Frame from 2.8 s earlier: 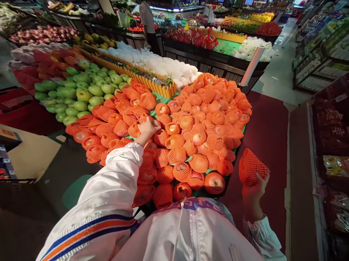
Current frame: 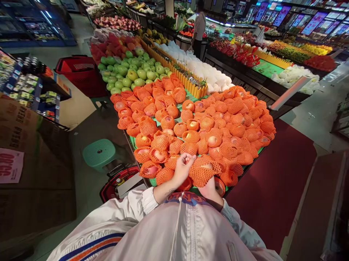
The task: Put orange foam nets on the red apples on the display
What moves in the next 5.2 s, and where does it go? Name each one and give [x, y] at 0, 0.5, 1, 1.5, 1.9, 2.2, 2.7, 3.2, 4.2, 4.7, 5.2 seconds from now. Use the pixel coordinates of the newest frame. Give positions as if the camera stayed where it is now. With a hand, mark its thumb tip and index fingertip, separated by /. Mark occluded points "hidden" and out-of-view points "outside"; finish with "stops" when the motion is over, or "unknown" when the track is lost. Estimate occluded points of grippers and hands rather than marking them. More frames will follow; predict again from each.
orange foam net: [202, 173] [207, 175] [201, 176] [185, 170] [170, 163] [169, 162] [169, 163] [175, 167] [203, 158] stops
red-yellow apple: [205, 170] [207, 171] [199, 172] [183, 169] [166, 163] [165, 162] [166, 162] [172, 165] [203, 154] stops
left hand: [196, 156]/[191, 163] [200, 190]/[204, 157] [202, 192]/[195, 152] [185, 175]/[184, 160] [168, 166]/[169, 155] [167, 165]/[167, 154] [169, 166]/[169, 155] [178, 173]/[172, 157] [154, 124]/[141, 118] [159, 120]/[155, 116] unknown

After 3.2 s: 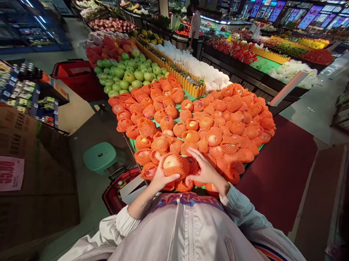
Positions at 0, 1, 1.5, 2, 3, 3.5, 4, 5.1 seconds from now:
orange foam net: [176, 167] [204, 157] [204, 158] [203, 158] [204, 156] [226, 152] hidden [195, 108]
red-yellow apple: [173, 165] [204, 154] [204, 156] [204, 155] [204, 154] [226, 148] hidden [195, 108]
bare red apple: [168, 133] [168, 133] [168, 133] [164, 128] [154, 111] [144, 130] [139, 143] [172, 144]
left hand: [180, 174]/[173, 158] [153, 126]/[140, 120] [158, 121]/[154, 117] unknown
right hand: [186, 175]/[188, 149] [197, 158]/[208, 147] [197, 158]/[208, 147] [197, 157]/[208, 147] [197, 157]/[208, 147] [208, 148]/[230, 139] unknown

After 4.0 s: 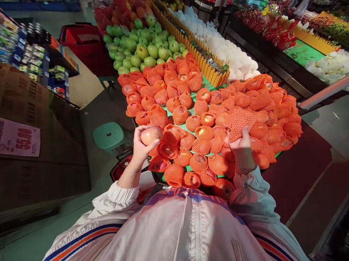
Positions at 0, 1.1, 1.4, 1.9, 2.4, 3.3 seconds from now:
bare red apple: [151, 136] [187, 143] [210, 147] [298, 219] [298, 223] [224, 182]
apple in orange foam net: [158, 116] [158, 116] [158, 116] [159, 109] [195, 126] [197, 130]
left hand: [160, 140]/[148, 129] [196, 152]/[187, 130] [188, 135]/[180, 111] [170, 115]/[152, 100] [198, 138]/[193, 116] [204, 194]/[210, 168]

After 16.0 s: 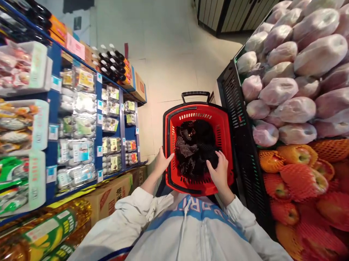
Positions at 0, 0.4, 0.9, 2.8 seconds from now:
right hand: [209, 160]/[216, 152] [209, 140]/[212, 135] [204, 131]/[201, 125] unknown

